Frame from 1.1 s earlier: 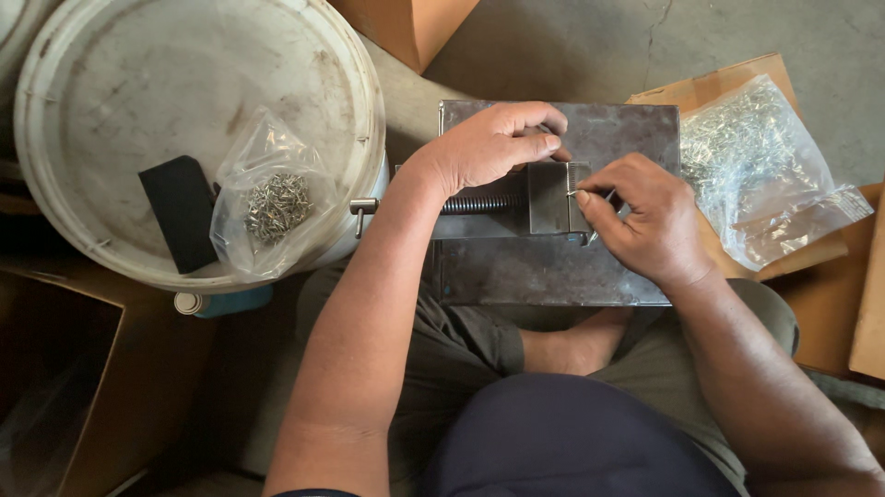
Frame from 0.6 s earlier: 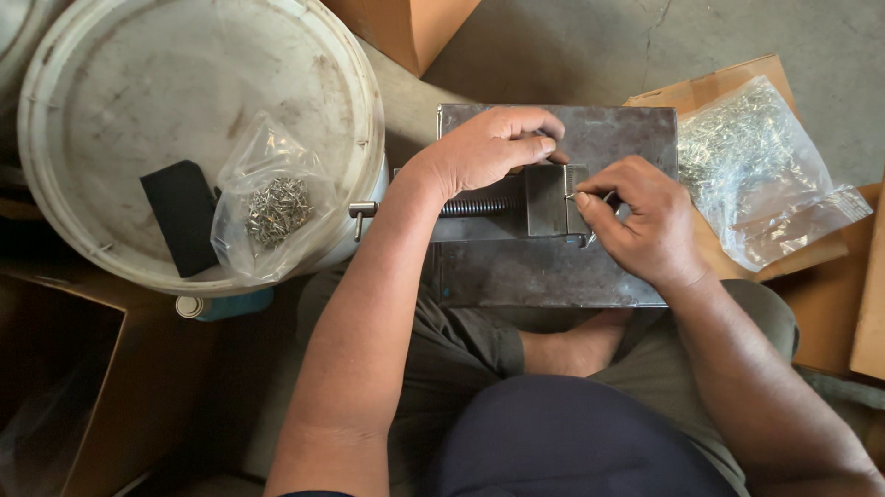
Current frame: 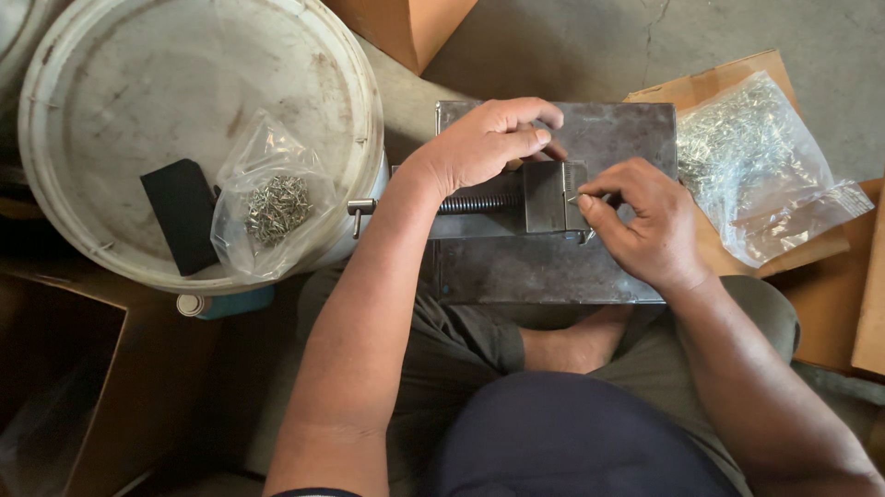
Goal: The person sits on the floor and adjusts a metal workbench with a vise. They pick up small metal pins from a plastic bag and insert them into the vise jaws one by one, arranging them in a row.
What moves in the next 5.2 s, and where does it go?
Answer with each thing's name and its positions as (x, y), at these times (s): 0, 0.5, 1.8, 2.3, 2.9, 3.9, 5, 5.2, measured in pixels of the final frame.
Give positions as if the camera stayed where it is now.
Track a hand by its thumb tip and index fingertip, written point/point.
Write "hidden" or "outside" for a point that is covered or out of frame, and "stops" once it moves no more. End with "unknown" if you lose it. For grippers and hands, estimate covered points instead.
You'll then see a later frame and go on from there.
small metal pin: hidden hidden (590, 202) (556, 307) (530, 309) (559, 201) stops
left hand: (545, 137)/(559, 131) (543, 126)/(554, 107) (368, 314)/(362, 318) (521, 338)/(510, 313) (521, 302)/(526, 320) (495, 272)/(486, 266) stops
right hand: (585, 199)/(588, 193) (574, 209)/(576, 198) (601, 202)/(607, 195) (574, 300)/(569, 307) (541, 314)/(540, 305) (571, 201)/(573, 191) (562, 203)/(569, 196) (573, 195)/(575, 188)

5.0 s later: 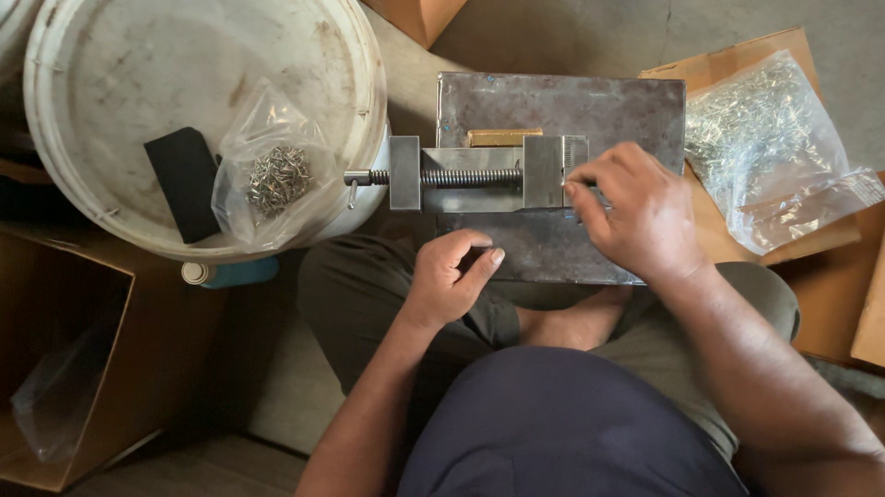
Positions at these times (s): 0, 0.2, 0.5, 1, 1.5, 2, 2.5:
small metal pin: hidden hidden hidden hidden hidden (565, 213) (556, 237)
left hand: (499, 254)/(492, 248) (499, 254)/(491, 247) (500, 256)/(492, 249) (500, 256)/(493, 248) (500, 256)/(493, 249) (500, 255)/(492, 250) (519, 255)/(523, 249)
right hand: (572, 188)/(580, 181) (584, 179)/(586, 172) (574, 192)/(579, 181) (576, 197)/(584, 193) (570, 220)/(569, 190) (573, 217)/(571, 206) (572, 236)/(579, 230)

